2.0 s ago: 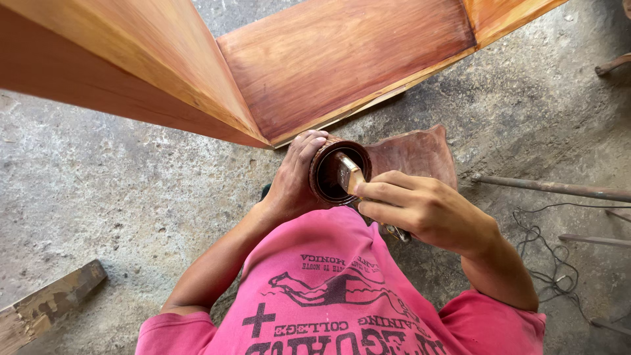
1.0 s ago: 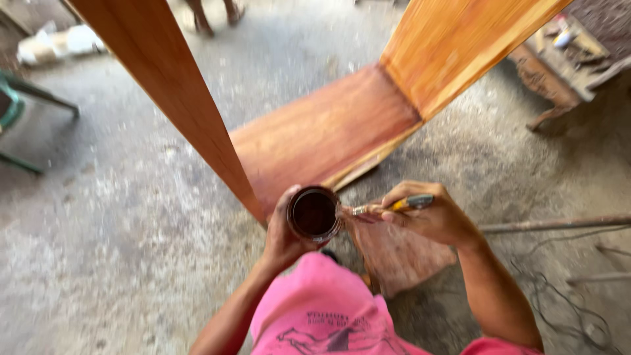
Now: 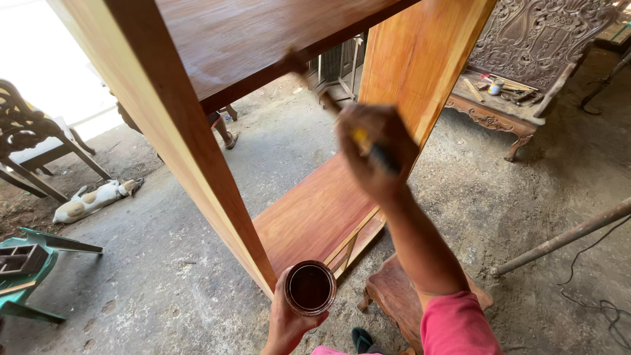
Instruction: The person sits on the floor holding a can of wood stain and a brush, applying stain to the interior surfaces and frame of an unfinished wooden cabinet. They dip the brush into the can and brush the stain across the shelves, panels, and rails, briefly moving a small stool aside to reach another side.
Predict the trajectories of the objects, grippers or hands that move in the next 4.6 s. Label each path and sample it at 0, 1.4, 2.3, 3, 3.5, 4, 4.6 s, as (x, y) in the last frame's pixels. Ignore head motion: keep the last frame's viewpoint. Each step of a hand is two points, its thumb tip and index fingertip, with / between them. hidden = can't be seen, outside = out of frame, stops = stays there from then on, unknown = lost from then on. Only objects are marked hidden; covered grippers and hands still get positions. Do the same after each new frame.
can of wood stain: (310, 288) (313, 269) (305, 266) (312, 256) (320, 242) (329, 241) (339, 240)
yellow-handled paintbrush: (343, 116) (411, 60) (417, 53) (412, 52) (462, 15) outside outside
left hand: (326, 314)/(291, 267) (334, 291)/(310, 251) (326, 279)/(304, 239) (334, 265)/(308, 228) (341, 256)/(311, 223) unknown
right hand: (336, 123)/(345, 119) (420, 54)/(420, 56) (429, 47)/(427, 47) (428, 55)/(425, 53) (475, 6)/(464, 12) outside outside

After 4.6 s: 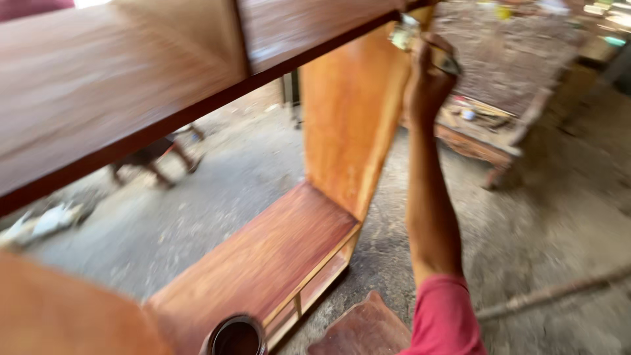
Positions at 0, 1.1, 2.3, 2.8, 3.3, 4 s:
can of wood stain: (237, 338) outside outside outside outside outside
yellow-handled paintbrush: (422, 47) outside outside outside outside outside
left hand: (270, 321)/(229, 285) outside outside outside outside outside
right hand: (423, 41)/(425, 36) outside outside outside outside outside

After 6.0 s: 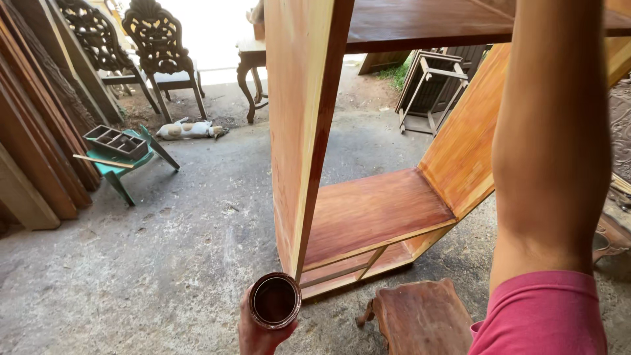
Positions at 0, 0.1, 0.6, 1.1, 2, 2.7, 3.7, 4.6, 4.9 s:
can of wood stain: (274, 301) (275, 303) (281, 287) (271, 319) (280, 335) (274, 341) (286, 336) (379, 304) (377, 251)
yellow-handled paintbrush: hidden hidden (384, 20) (406, 101) (333, 241) (346, 219) (381, 296) outside outside
left hand: (296, 321)/(265, 283) (296, 322)/(260, 284) (300, 295)/(282, 255) (295, 339)/(249, 303) (304, 354)/(256, 313) outside/(251, 318) outside/(271, 307) (405, 322)/(375, 274) (404, 257)/(373, 227)

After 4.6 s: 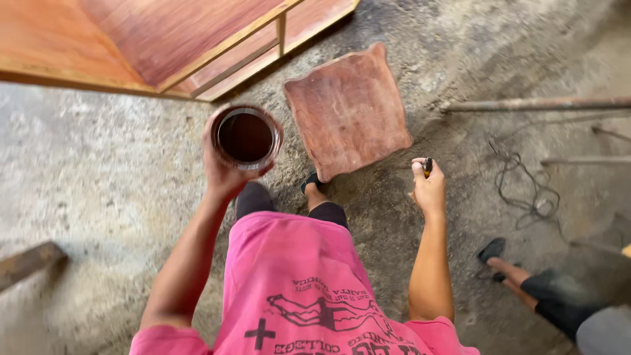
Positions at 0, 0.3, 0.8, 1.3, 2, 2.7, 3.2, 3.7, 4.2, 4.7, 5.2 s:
can of wood stain: (246, 137) (236, 49) outside (208, 13) (208, 13) (208, 13) (208, 13) (208, 13) (208, 13) (212, 13) (216, 4)
yellow-handled paintbrush: (426, 168) (436, 148) (420, 142) (413, 84) (495, 89) (543, 30) (550, 17) (558, 1) outside (459, 39) (407, 43)
small carved wooden stool: (347, 111) (347, 111) (347, 111) (349, 102) (430, 78) outside outside stops
left hand: (274, 159)/(219, 108) (275, 56)/(203, 8) outside (313, 77)/(286, 77) (423, 25)/(400, 24) outside (453, 7)/outside (401, 58)/(388, 63) (336, 60)/(290, 78) outside/(156, 8) outside
right hand: (413, 155)/(411, 155) (420, 134)/(420, 136) (407, 134)/(410, 127) (390, 81)/(405, 70) (480, 74)/(486, 77) outside/(546, 6) unknown

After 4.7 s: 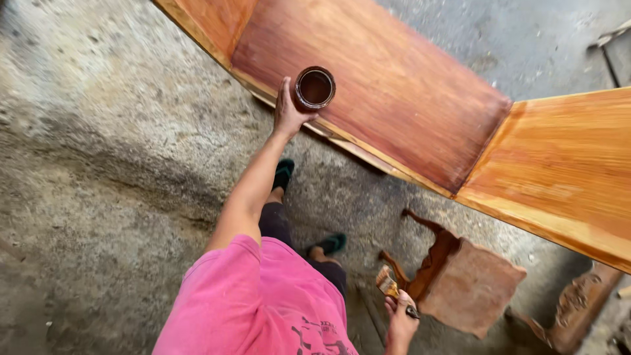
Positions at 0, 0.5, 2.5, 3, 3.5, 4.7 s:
can of wood stain: (314, 90) (322, 91) (198, 176) (191, 180) (195, 173) (250, 143)
yellow-handled paintbrush: (396, 293) (370, 262) (326, 228) (321, 224) (316, 219) (245, 145)
left hand: (333, 109)/(288, 53) (339, 104)/(307, 44) (194, 166)/(196, 156) (184, 161)/(192, 160) (192, 162)/(191, 152) (247, 155)/(236, 126)
right hand: (410, 275)/(403, 271) (381, 250)/(382, 246) (327, 239)/(334, 239) unknown

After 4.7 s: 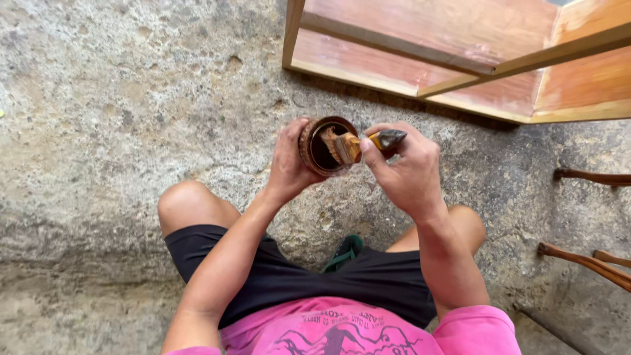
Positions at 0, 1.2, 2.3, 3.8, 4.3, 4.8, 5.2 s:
can of wood stain: (326, 146) (332, 148) (280, 118) (241, 112) (247, 110) (237, 100) (223, 70)
yellow-handled paintbrush: (362, 145) (350, 143) (363, 112) hidden hidden hidden outside
left hand: (338, 168)/(310, 114) (345, 173)/(317, 119) (313, 139)/(246, 72) (291, 124)/(203, 44) (296, 126)/(210, 41) (283, 109)/(187, 42) (270, 86)/(169, 25)
right hand: (365, 141)/(370, 134) (338, 147)/(346, 134) (373, 108)/(372, 104) unknown

